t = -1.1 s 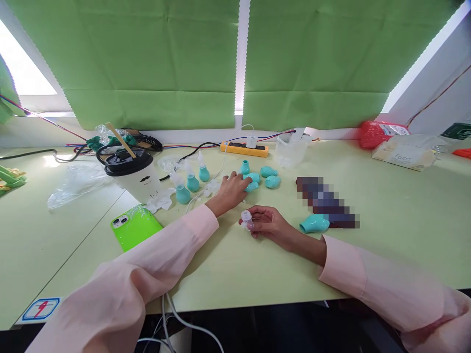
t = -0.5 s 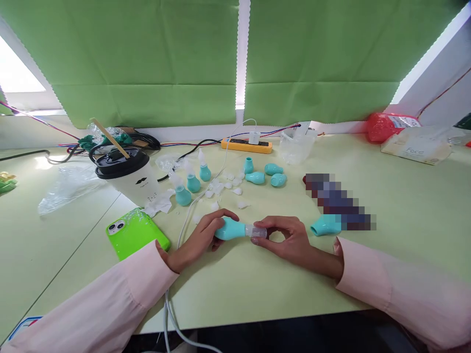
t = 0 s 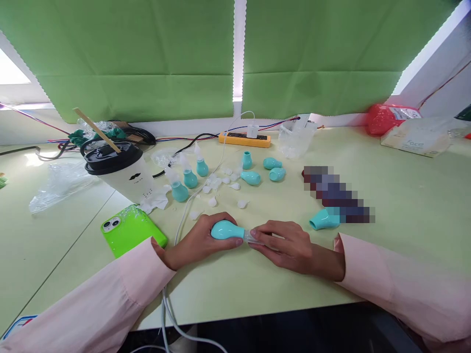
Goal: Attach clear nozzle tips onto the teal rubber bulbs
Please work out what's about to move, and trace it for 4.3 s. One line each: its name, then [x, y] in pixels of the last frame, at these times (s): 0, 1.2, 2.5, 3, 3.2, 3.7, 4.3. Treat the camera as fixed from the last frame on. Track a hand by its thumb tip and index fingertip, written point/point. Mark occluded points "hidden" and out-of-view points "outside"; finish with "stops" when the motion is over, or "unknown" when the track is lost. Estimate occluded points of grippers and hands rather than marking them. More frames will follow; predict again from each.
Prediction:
teal rubber bulb: [225, 230] [239, 228] [268, 229] [270, 230] [271, 232] [270, 235] [271, 238]
clear plastic nozzle base: [250, 236] [261, 215] [248, 224] [248, 226] [249, 228] [250, 232] [249, 235]
translucent nozzle tip: hidden hidden [233, 219] [236, 222] [236, 225] [236, 230] [234, 234]
left hand: [242, 241]/[236, 233] [245, 241]/[243, 215] [232, 218]/[234, 213] [236, 227]/[232, 223] [236, 230]/[232, 226] [238, 235]/[236, 231] [238, 243]/[238, 233]
right hand: [256, 245]/[252, 238] [253, 226]/[249, 215] [248, 234]/[256, 225] [248, 235]/[254, 227] [248, 239]/[254, 229] [248, 243]/[254, 231] [250, 245]/[253, 233]

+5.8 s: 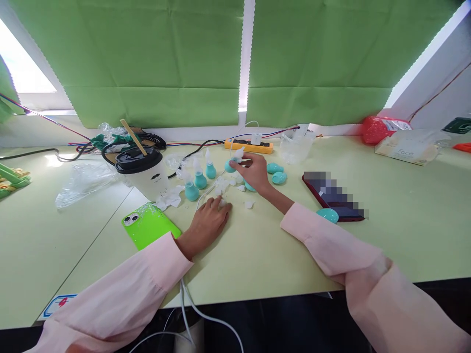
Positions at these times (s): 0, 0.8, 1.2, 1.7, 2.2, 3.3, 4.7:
teal rubber bulb: [230, 166] [219, 166] stops
clear plastic nozzle base: [236, 159] [224, 157] [219, 156] stops
translucent nozzle tip: [241, 153] [221, 151] stops
clear plastic nozzle base: hidden hidden hidden [228, 179] [249, 205] [254, 223] [256, 217]
left hand: [226, 213]/[231, 205] [224, 212]/[228, 206] [226, 211]/[228, 209] [224, 213]/[227, 202] [227, 205]/[230, 200] [245, 217]/[241, 212] [245, 228]/[240, 207]
right hand: [231, 161]/[233, 158] [219, 165]/[223, 161] [231, 186]/[226, 181] [224, 185]/[223, 181] [244, 208]/[251, 206] [255, 227]/[253, 222] [255, 217]/[254, 217]

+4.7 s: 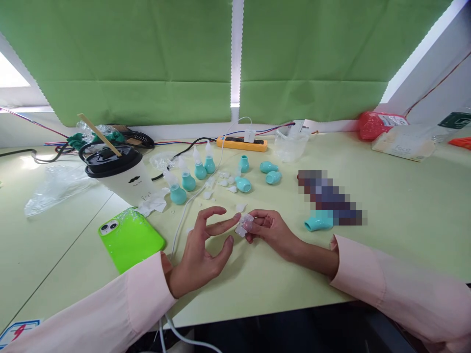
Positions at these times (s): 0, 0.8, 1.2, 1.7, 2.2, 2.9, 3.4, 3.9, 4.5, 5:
teal rubber bulb: [244, 184] [244, 184] [244, 184] [244, 184] [244, 184] [244, 184] [246, 175] [237, 218] [230, 225] [232, 229]
clear plastic nozzle base: [245, 225] [244, 223] [244, 219] [244, 220] [244, 219] [251, 207] [254, 217] [264, 213] [258, 225] [256, 231]
left hand: [232, 239]/[226, 214] [223, 233]/[220, 221] [229, 241]/[235, 220] [230, 238]/[246, 222] [229, 236]/[249, 218] [225, 198]/[232, 184] [247, 185]/[251, 176] [231, 225]/[242, 210] [250, 234]/[248, 222] [251, 239]/[249, 226]
right hand: [244, 225]/[243, 223] [244, 225]/[243, 221] [245, 221]/[242, 219] [246, 222]/[243, 220] [245, 226]/[238, 217] [250, 214]/[247, 208] [253, 223]/[251, 214] [264, 221]/[262, 210] [262, 232]/[257, 221] [264, 239]/[254, 230]

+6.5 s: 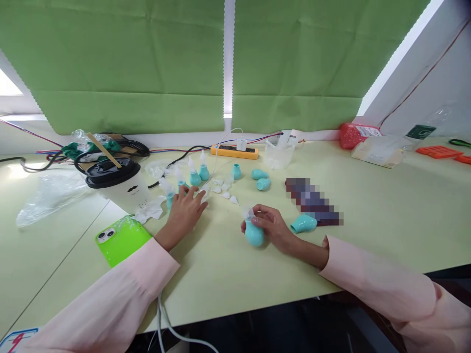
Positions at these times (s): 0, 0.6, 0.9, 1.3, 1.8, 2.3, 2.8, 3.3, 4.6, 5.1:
teal rubber bulb: [254, 233] [259, 228] [264, 227] [263, 231] [264, 232] [265, 230] [264, 234] [258, 231] [199, 203] [211, 199]
clear plastic nozzle base: [249, 214] [239, 224] [242, 223] [241, 225] [242, 226] [244, 230] [243, 235] [239, 232] [196, 194] [205, 191]
translucent nozzle tip: hidden [223, 214] [227, 219] [229, 221] [230, 223] [235, 229] [234, 233] [227, 229] [193, 188] [201, 187]
left hand: [206, 202]/[208, 196] [226, 213]/[227, 205] [229, 220]/[230, 214] [228, 220]/[228, 218] [230, 222]/[230, 220] [234, 234]/[238, 232] [235, 239]/[236, 236] [234, 232]/[235, 219] [201, 195]/[201, 192] [207, 192]/[207, 194]
right hand: [252, 219]/[253, 218] [246, 228]/[246, 222] [248, 229]/[250, 221] [249, 235]/[249, 224] [249, 236]/[250, 224] [250, 238]/[249, 228] [249, 243]/[248, 230] [245, 235]/[245, 230] [248, 226]/[247, 226] [248, 226]/[248, 228]

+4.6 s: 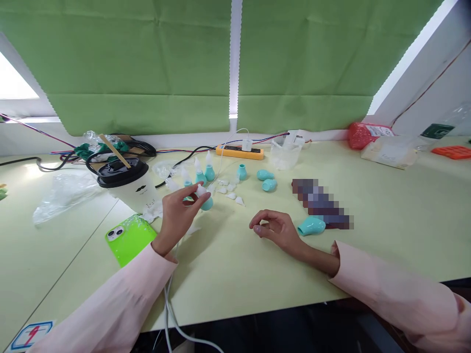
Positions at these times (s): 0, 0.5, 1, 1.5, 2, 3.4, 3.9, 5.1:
teal rubber bulb: [206, 203] [217, 199] [219, 207] [218, 210] [217, 200] [213, 196] stops
teal rubber bulb: [312, 227] [312, 227] [312, 227] [312, 227] [312, 227] [312, 227] [302, 218] [256, 211]
clear plastic nozzle base: [202, 194] [212, 191] [213, 198] [216, 198] hidden [212, 187] stops
translucent nozzle tip: [199, 188] [208, 187] [210, 190] [215, 192] [214, 190] [210, 180] stops
clear plastic nozzle base: hidden hidden hidden hidden hidden [242, 219] [234, 164] [247, 227]
left hand: [208, 195]/[207, 192] [213, 192]/[213, 195] [211, 188]/[212, 186] [220, 196]/[220, 196] [216, 196]/[216, 188] [195, 211]/[195, 213] [191, 210]/[193, 216] [240, 232]/[241, 224]
right hand: [254, 227]/[254, 227] [254, 228]/[255, 229] [253, 227]/[253, 230] [255, 224]/[254, 227] [256, 204]/[251, 187] [242, 221]/[235, 212] [236, 171]/[229, 157] [244, 242]/[241, 216]

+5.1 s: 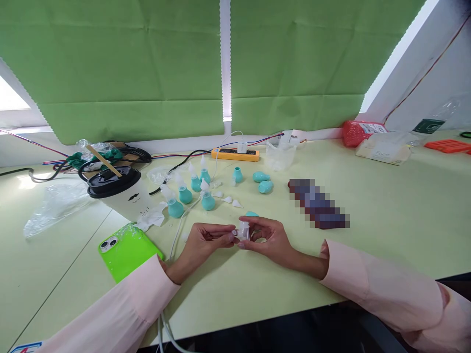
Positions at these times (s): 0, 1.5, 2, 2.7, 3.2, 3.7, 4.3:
teal rubber bulb: [252, 215] hidden hidden [248, 221] [252, 232] [252, 222] [247, 243]
clear plastic nozzle base: [243, 231] [248, 223] [247, 224] [245, 242] [230, 227] [229, 234] [226, 246]
left hand: [236, 237]/[237, 229] [239, 252]/[243, 219] [233, 251]/[244, 223] [241, 241]/[246, 229] [230, 229]/[232, 210] [235, 243]/[234, 228] [225, 235]/[219, 250]
right hand: [240, 248]/[237, 220] [245, 235]/[243, 212] [245, 237]/[243, 214] [238, 259]/[249, 242] [248, 242]/[242, 221] [257, 226]/[255, 214] [249, 245]/[247, 232]

